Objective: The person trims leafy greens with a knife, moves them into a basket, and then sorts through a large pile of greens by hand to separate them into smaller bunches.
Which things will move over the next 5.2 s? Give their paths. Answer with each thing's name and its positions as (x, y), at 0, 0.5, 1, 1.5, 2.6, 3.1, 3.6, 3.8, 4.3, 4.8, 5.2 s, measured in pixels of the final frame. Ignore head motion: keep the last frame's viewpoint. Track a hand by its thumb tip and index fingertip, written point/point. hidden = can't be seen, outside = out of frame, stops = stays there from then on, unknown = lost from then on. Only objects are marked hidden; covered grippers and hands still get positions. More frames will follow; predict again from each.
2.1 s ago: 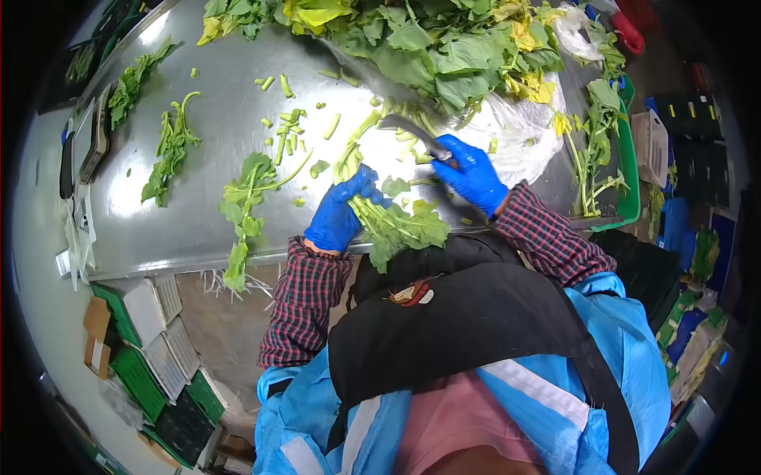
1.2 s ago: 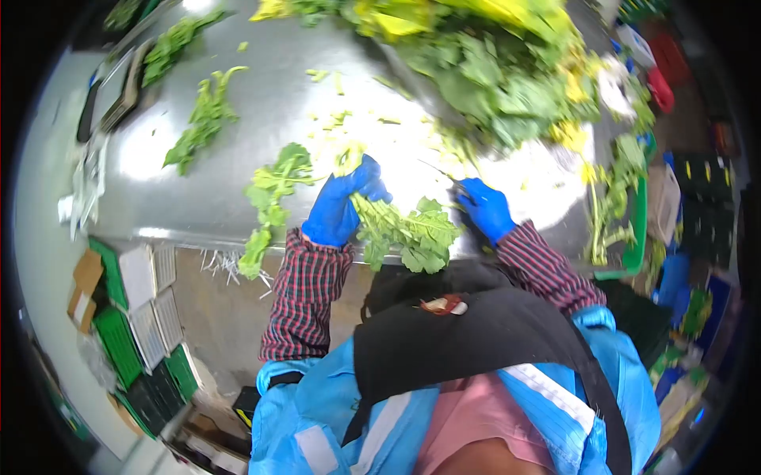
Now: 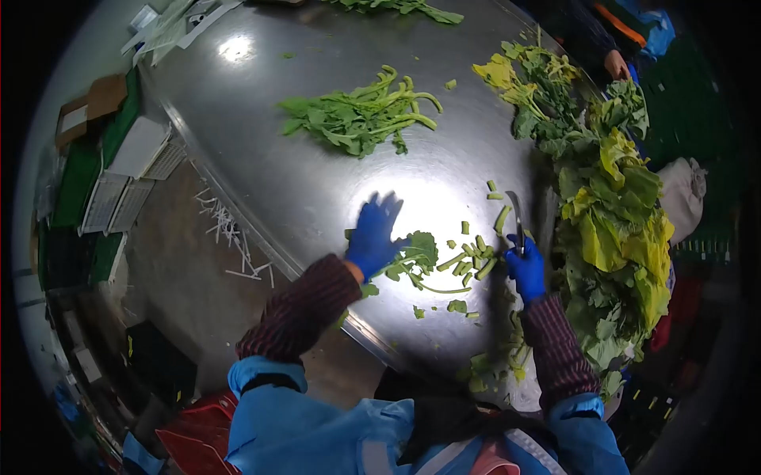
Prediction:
small bunch of trimmed greens: (357, 116) (357, 116) (353, 122) (360, 120) (372, 116) stops
loose leafy stalk: (398, 261) (367, 315) (367, 315) (367, 315) hidden hidden hidden hidden hidden hidden hidden
armful of yellow and green leafy stalks: (606, 237) (606, 237) (606, 237) (606, 237) (606, 237) (607, 249) (650, 302) (612, 385) (600, 378) (601, 378) (599, 387)
left hand: (405, 238)/(402, 200) (312, 157)/(306, 140) (286, 106)/(286, 103) (272, 117)/(276, 110) (633, 370)/(678, 354) (627, 290)/(651, 267) (686, 373)/(691, 374) (676, 407)/(684, 404) (635, 388)/(642, 377) (599, 392)/(625, 372) (602, 386)/(625, 370)
right hand: (507, 251)/(509, 241) (432, 149)/(426, 122) (355, 130)/(353, 102) (411, 130)/(424, 95) (584, 405)/(589, 397) (632, 330)/(673, 316) (668, 358)/(685, 352) (660, 384)/(668, 376) (606, 418)/(602, 411) (578, 426)/(596, 422) (578, 446)/(577, 436)

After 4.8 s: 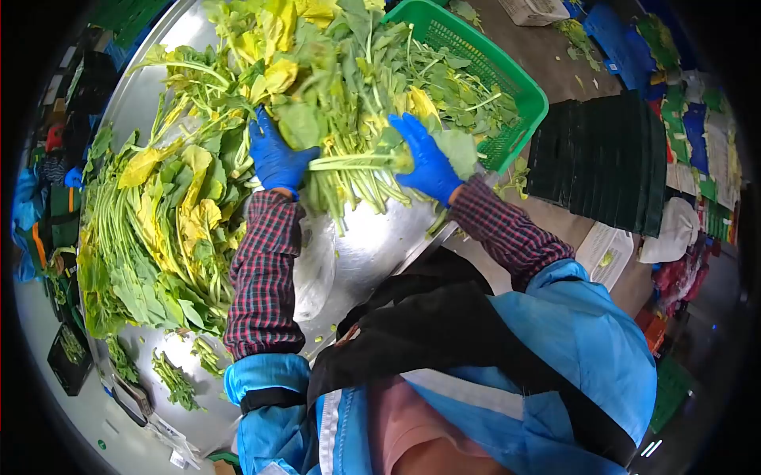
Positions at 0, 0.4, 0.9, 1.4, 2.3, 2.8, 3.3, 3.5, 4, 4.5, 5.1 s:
armful of yellow and green leafy stalks: (333, 95) (344, 100) (340, 81) (321, 72) (333, 41) (265, 19) (257, 33) stops
bunch of long stalks with broad green leaves: (137, 267) (137, 267) (137, 267) (137, 267) (137, 267) (137, 267) (138, 279) (140, 271) (146, 273) (109, 311) (292, 140)
left hand: (313, 147)/(261, 110) (295, 154)/(254, 116) (307, 163)/(288, 135) (312, 156)/(269, 128) (336, 213)/(326, 184) (227, 310)/(213, 297) (223, 340)/(213, 331) (221, 330)/(212, 321) (227, 326)/(221, 317) (242, 328)/(232, 317) (347, 237)/(339, 202)
right hand: (395, 173)/(400, 120) (470, 146)/(453, 135) (456, 171)/(444, 141) (344, 173)/(343, 110) (331, 145)/(317, 140) (210, 140)/(167, 137) (125, 229)/(92, 256) (130, 226)/(98, 245) (130, 227)/(110, 240) (106, 264)/(77, 270) (394, 162)/(407, 129)

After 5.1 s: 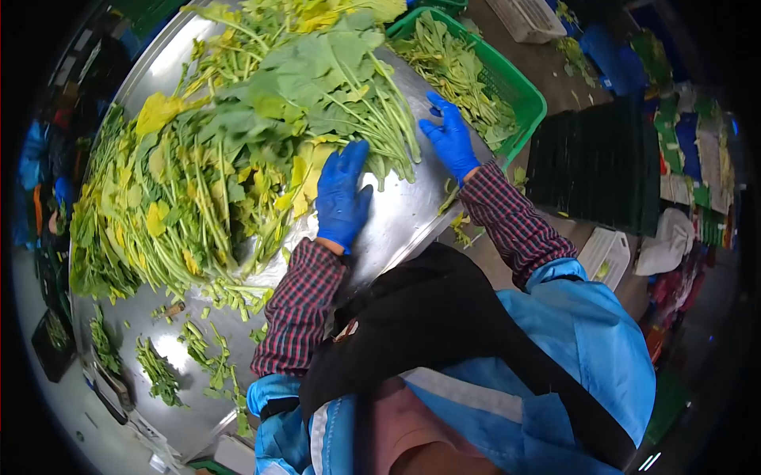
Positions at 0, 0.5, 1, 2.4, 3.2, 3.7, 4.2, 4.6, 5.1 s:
bunch of long stalks with broad green leaves: (327, 89) (339, 80) (377, 85) (373, 57) (387, 68) (372, 67) (333, 73) (320, 74) (352, 74)
single leafy stalk with a yellow leaf: hidden hidden hidden hidden (515, 71) (499, 83) (548, 82) (430, 67) (390, 50)
left hand: (368, 190)/(366, 151) (399, 167)/(410, 147) (362, 179)/(372, 163) (409, 133)/(407, 127) (428, 144)/(395, 110) (413, 133)/(410, 128) (368, 128)/(357, 126) (359, 129)/(347, 127) (379, 140)/(399, 129)
right hand: (415, 128)/(427, 101) (417, 117)/(414, 119) (528, 91)/(516, 91) (424, 120)/(421, 114) (443, 138)/(445, 123) (436, 137)/(432, 117) (440, 154)/(441, 154) (410, 147)/(404, 142) (413, 111)/(406, 111)

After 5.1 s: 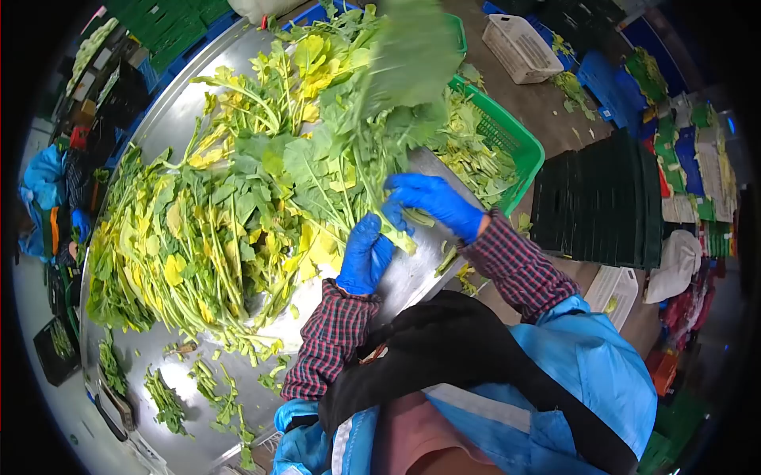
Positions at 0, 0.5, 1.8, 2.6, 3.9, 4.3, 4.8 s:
bunch of long stalks with broad green leaves: (345, 160) (330, 165) (306, 160) (337, 167) (358, 163) (343, 158) (357, 154)
left hand: (372, 220)/(391, 207) (372, 215)/(388, 215) (316, 209)/(336, 198) (340, 222)/(360, 222) (393, 206)/(391, 202) (386, 197)/(385, 199) (404, 209)/(397, 204)
right hand: (403, 191)/(398, 188) (377, 199)/(379, 199) (389, 241)/(383, 234) (385, 135)/(378, 130) (402, 213)/(403, 209) (440, 197)/(436, 190) (400, 195)/(402, 203)

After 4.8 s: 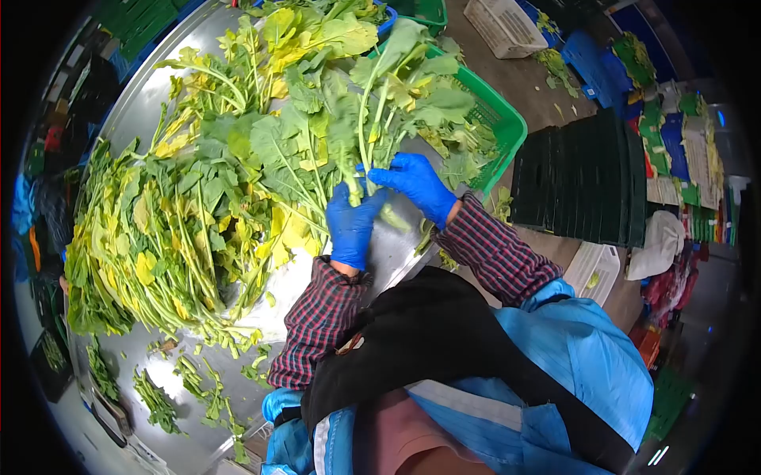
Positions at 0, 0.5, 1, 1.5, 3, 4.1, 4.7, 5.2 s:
bunch of long stalks with broad green leaves: (327, 131) (306, 135) (322, 128) (315, 127) (288, 147) (300, 119) (314, 124) (293, 146)
left hand: (380, 189)/(371, 183) (344, 189)/(339, 189) (356, 190)/(342, 189) (339, 181)/(327, 173) (340, 208)/(327, 206) (332, 170)/(325, 159) (375, 184)/(371, 180) (386, 189)/(384, 183)
right hand: (375, 174)/(377, 182) (402, 159)/(392, 160) (426, 158)/(413, 158) (436, 132)/(427, 138) (343, 187)/(346, 156) (433, 169)/(431, 162) (382, 185)/(383, 178) (400, 150)/(399, 130)

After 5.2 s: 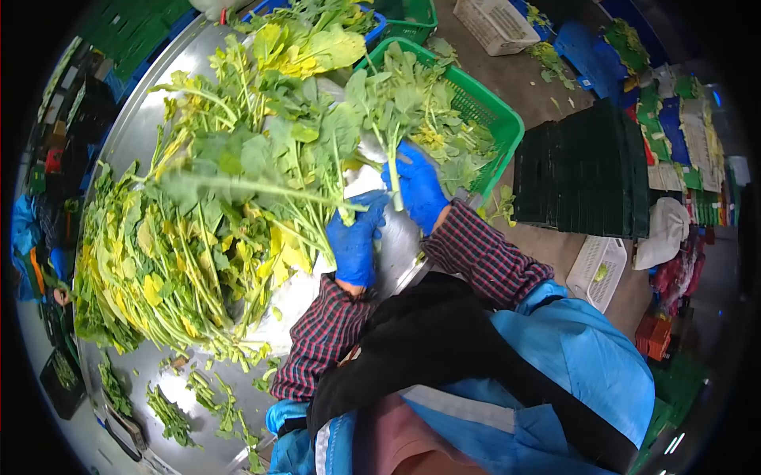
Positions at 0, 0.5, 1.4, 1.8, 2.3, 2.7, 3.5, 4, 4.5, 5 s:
bunch of long stalks with broad green leaves: (285, 166) (309, 153) (297, 160) (287, 176) (295, 172) (274, 186) (279, 196) (252, 192) (268, 175) (281, 156)
left hand: (380, 204)/(378, 197) (341, 226)/(331, 212) (337, 210)/(345, 194) (342, 219)/(348, 204) (356, 225)/(346, 209) (313, 225)/(305, 205) (331, 228)/(322, 216) (334, 219)/(325, 211) (339, 216)/(330, 211) (347, 212)/(345, 199)
right hand: (393, 162)/(392, 141) (415, 137)/(409, 126) (350, 171)/(342, 165) (355, 177)/(350, 188) (343, 203)/(350, 207) (377, 207)/(370, 208) (355, 221)/(353, 215) (410, 165)/(397, 167) (351, 199)/(348, 202) (354, 203)/(340, 205)

